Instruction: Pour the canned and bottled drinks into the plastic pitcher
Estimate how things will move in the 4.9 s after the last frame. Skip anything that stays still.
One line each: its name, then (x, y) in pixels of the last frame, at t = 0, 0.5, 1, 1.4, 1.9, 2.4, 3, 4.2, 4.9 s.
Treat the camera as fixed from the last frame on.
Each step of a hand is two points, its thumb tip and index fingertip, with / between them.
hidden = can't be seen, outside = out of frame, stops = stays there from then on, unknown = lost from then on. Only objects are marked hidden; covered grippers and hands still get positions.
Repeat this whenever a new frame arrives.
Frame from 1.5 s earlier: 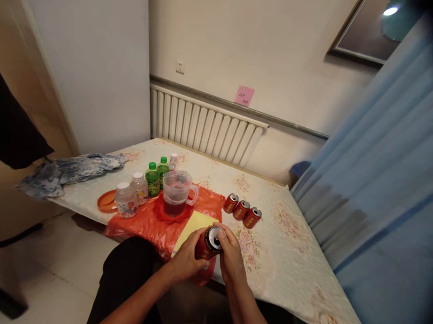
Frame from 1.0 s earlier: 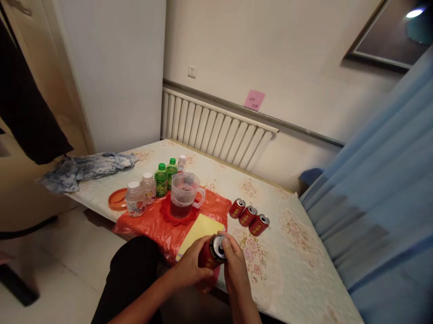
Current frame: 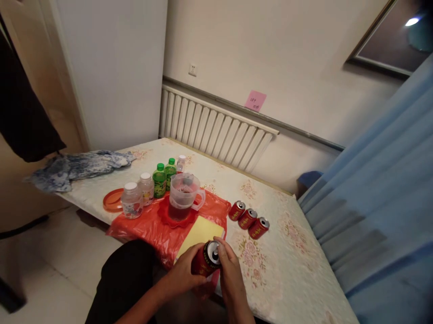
red can with black rim: (206, 258) (201, 242) (200, 223) (191, 225) (186, 224) (185, 212) (187, 202) stops
clear plastic pitcher: (183, 196) (183, 196) (183, 196) (182, 196) (179, 192) (196, 174) (208, 203) (201, 204) (202, 204)
left hand: (203, 280)/(210, 244) (194, 261)/(205, 231) (193, 237)/(207, 218) (180, 237)/(199, 221) (173, 238)/(195, 221) (176, 225)/(190, 207) (182, 213)/(190, 197) stops
right hand: (221, 244)/(215, 238) (206, 240)/(205, 241) (207, 233)/(207, 238) (205, 192)/(200, 195) (195, 187)/(199, 197) (216, 165)/(222, 176) (228, 185)/(236, 197) (214, 187)/(227, 198) (215, 187)/(226, 196)

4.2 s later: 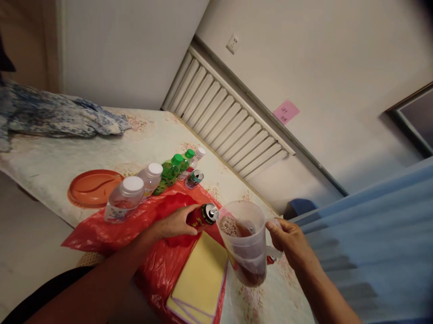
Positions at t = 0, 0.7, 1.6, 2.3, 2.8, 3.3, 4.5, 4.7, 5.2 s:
right hand: (266, 221)/(276, 238) (263, 219)/(272, 234) stops

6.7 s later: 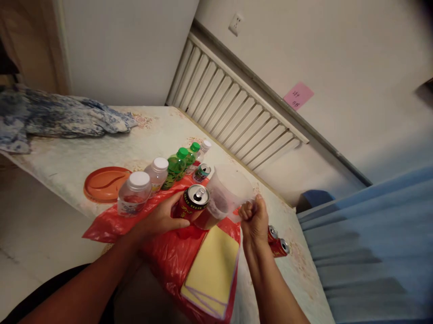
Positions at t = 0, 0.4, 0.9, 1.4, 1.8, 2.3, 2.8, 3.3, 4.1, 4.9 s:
red can with black rim: (191, 204) (202, 234) (236, 253) (253, 250) (271, 258) (297, 267) (295, 263) (293, 260) (289, 263) (289, 263)
clear plastic pitcher: (222, 198) (211, 199) stops
left hand: (190, 222)/(193, 192) (193, 261)/(207, 219) (218, 273)/(234, 241) (239, 265)/(247, 241) (238, 260)/(242, 238) (238, 256)/(241, 245) (234, 255)/(238, 246) (235, 255)/(237, 246) (235, 256)/(239, 246) (223, 261)/(232, 246)
right hand: (258, 194)/(255, 208) (239, 201)/(235, 215) (251, 237)/(247, 234) (237, 261)/(245, 245) (257, 265)/(264, 255) (287, 269)/(294, 269) unknown

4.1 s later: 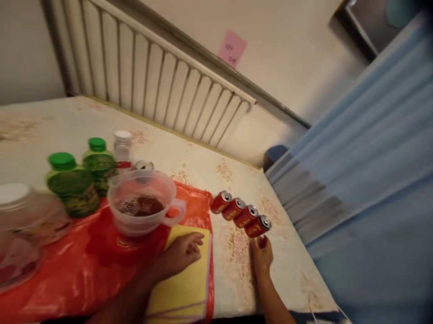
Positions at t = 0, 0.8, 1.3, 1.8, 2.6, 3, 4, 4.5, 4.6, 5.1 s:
clear plastic pitcher: (142, 205) (142, 205) (142, 205) (142, 205) (142, 205) (142, 205) (132, 206) (126, 207) (127, 198) (178, 192)
green can: (143, 170) (143, 170) (143, 170) (164, 170) (200, 248) (188, 254) (177, 264) (173, 265) (174, 264) (162, 236)
left hand: (198, 255)/(204, 239) (183, 271)/(193, 246) unknown
right hand: (253, 237)/(259, 234) (186, 188)/(185, 183) (137, 181)/(140, 159) (157, 174)/(163, 159) (200, 261)/(205, 229) (188, 271)/(190, 236) unknown

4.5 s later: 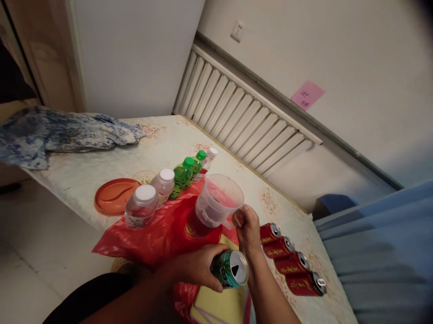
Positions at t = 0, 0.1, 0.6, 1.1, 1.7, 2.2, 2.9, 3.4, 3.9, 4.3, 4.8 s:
clear plastic pitcher: (218, 202) (223, 197) (276, 209) (277, 264) (267, 260) (265, 259) (264, 259) stops
green can: (229, 268) (230, 267) (223, 238) (222, 223) (220, 223) stops
left hand: (222, 296)/(234, 256) (222, 295)/(234, 256) (218, 256)/(227, 227) (218, 238)/(225, 214) stops
right hand: (245, 205)/(246, 219) (254, 198)/(256, 213) (318, 197)/(327, 219) (310, 241)/(320, 266) (293, 239)/(305, 258) (287, 236)/(302, 255) (284, 233)/(296, 250) (283, 232)/(295, 248) stops

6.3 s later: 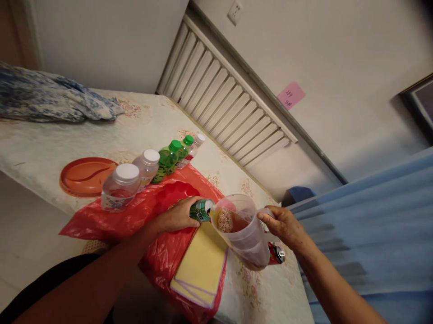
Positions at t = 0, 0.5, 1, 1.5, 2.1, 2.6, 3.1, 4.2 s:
clear plastic pitcher: (242, 231) (241, 232) (241, 232) (241, 232) (241, 232) (240, 225) (235, 195) (201, 192)
green can: (202, 211) (202, 211) (201, 211) (201, 212) (201, 212) (202, 210) (202, 226) (215, 244)
left hand: (197, 224)/(206, 202) (196, 224)/(206, 203) (196, 224)/(205, 202) (196, 224)/(205, 203) (196, 224)/(205, 203) (197, 224)/(204, 203) (195, 246)/(207, 217) (208, 264)/(220, 235)
right hand: (256, 213)/(265, 225) (256, 214)/(266, 225) (255, 214)/(263, 225) (255, 214)/(263, 225) (255, 214)/(261, 225) (266, 209)/(272, 225) (270, 189)/(271, 206) (248, 216)/(239, 212)

